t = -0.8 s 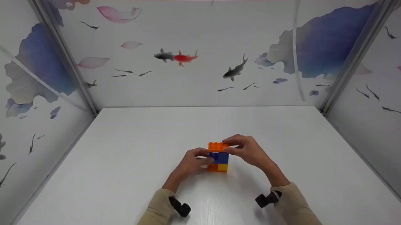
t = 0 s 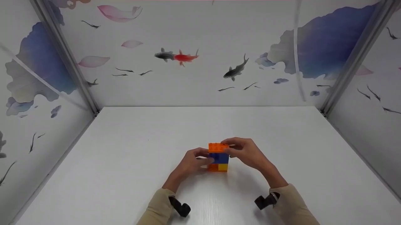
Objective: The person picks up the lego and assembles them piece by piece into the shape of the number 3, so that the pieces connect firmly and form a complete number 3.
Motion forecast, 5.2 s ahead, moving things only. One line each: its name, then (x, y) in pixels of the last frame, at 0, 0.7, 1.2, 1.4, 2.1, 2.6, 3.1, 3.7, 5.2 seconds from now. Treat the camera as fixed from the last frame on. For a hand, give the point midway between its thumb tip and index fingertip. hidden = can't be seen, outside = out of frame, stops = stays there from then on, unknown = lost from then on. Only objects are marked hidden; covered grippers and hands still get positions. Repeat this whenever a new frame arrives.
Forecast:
orange, blue and yellow lego assembly: (219, 157) (219, 157) (218, 156) (217, 156) (221, 151) (219, 149) (219, 146) (219, 146) (219, 150)
left hand: (216, 156) (216, 156) (215, 155) (214, 154) (214, 150) (212, 148) (211, 147) (214, 151) (214, 155)

